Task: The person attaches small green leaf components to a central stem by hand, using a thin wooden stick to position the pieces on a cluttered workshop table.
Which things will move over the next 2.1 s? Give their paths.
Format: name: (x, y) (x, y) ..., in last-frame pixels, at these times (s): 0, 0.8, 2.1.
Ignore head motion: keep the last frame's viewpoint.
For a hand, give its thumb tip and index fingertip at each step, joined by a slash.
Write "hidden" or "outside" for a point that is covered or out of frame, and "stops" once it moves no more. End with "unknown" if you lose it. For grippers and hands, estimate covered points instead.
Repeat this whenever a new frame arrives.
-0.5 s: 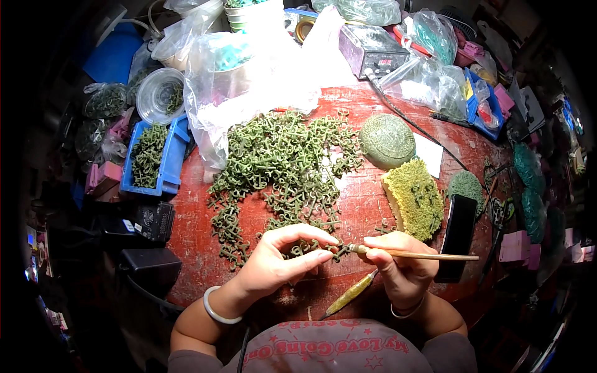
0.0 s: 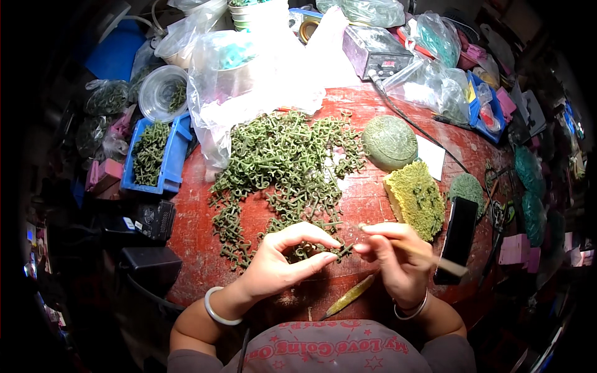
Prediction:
thin wooden-handled brush: (415, 252) (380, 268) (410, 273)
right hand: (368, 244)/(368, 232) (354, 259)/(355, 247) (367, 271)/(359, 254)

